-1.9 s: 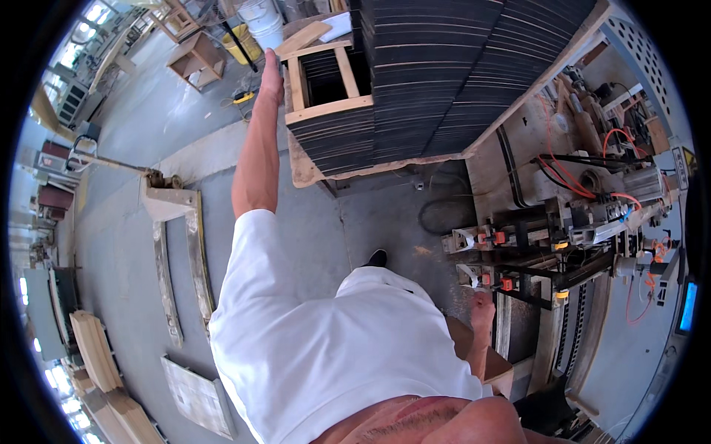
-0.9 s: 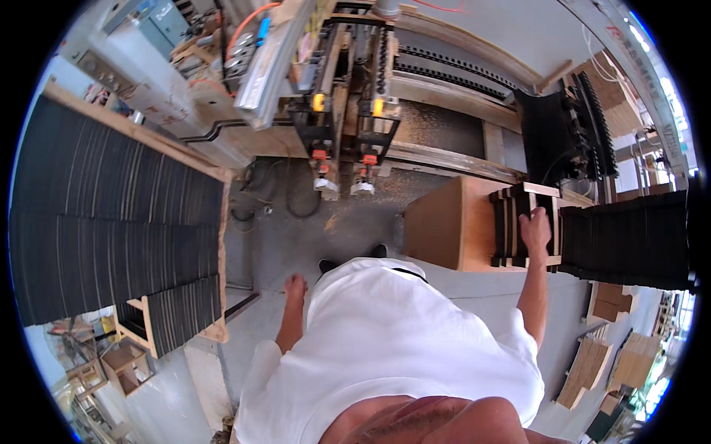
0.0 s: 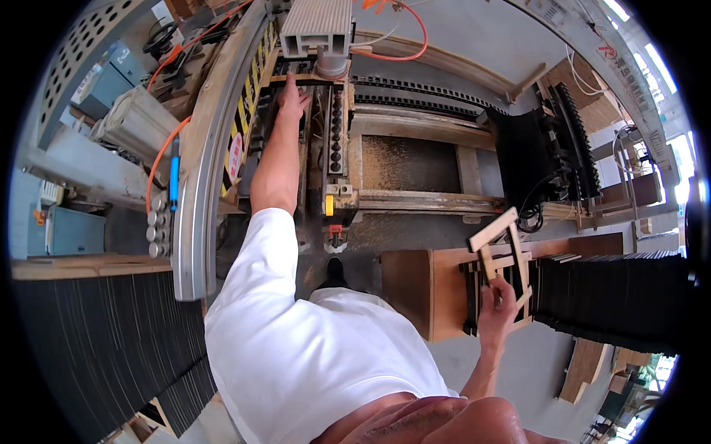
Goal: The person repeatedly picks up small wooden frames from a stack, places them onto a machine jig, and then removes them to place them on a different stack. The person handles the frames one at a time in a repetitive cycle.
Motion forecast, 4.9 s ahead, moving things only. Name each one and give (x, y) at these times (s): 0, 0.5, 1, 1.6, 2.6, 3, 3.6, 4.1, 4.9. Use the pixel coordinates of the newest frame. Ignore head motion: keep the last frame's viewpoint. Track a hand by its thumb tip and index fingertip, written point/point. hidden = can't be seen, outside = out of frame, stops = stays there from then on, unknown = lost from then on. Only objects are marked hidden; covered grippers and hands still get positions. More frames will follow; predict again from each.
small wooden frame: (304, 73) (299, 114) (287, 131) (297, 254) (274, 282) (274, 276) (268, 288) (281, 288) (278, 293)
small wooden frame: (502, 261) (381, 136) (313, 118) (296, 97) (296, 60) (295, 59) (296, 62) (273, 77) (292, 61)
left hand: (292, 76)/(297, 87) (300, 130)/(304, 131) (292, 153)/(296, 147) (292, 279)/(292, 266) (269, 300)/(272, 293) (268, 295)/(273, 288) (264, 304)/(265, 301) (280, 299)/(281, 296) (282, 304)/(283, 301)
right hand: (487, 289)/(494, 281) (384, 168)/(385, 161) (314, 141)/(311, 131) (298, 114)/(290, 106) (297, 79)/(292, 75) (300, 75)/(295, 72) (293, 77)/(287, 73) (293, 80)/(282, 76) (299, 74)/(293, 69)

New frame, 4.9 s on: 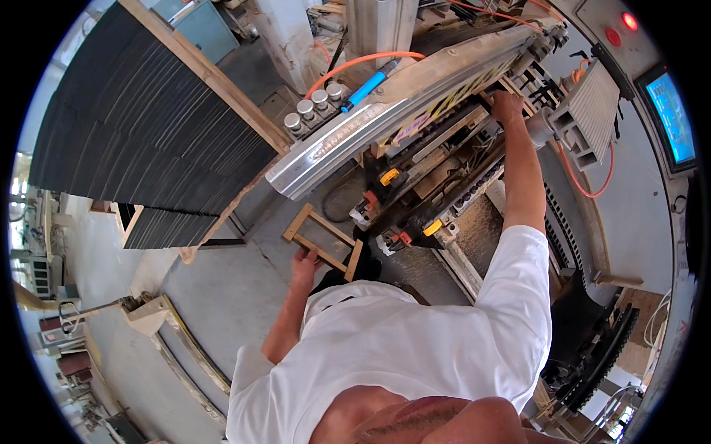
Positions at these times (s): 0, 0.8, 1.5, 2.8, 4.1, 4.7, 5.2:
small wooden frame: (323, 241) (122, 270) (113, 214) (121, 224) stops
small wooden frame: (505, 98) (514, 106) (514, 106) (514, 106) (503, 101) (480, 153) (465, 151)
small wooden frame: hidden hidden hidden (459, 415) (499, 374) (519, 239) (483, 156)
left hand: (314, 249)/(316, 246) (115, 284)/(118, 273) (111, 210)/(103, 207) (378, 248)/(382, 240) (489, 93)/(486, 101) (450, 139)/(456, 144) (446, 159)/(453, 156)
right hand: (499, 110)/(499, 101) (447, 118)/(454, 111) (318, 276)/(322, 271) (442, 404)/(451, 406) (467, 369)/(476, 370) (492, 250)/(497, 245) (470, 180)/(475, 171)

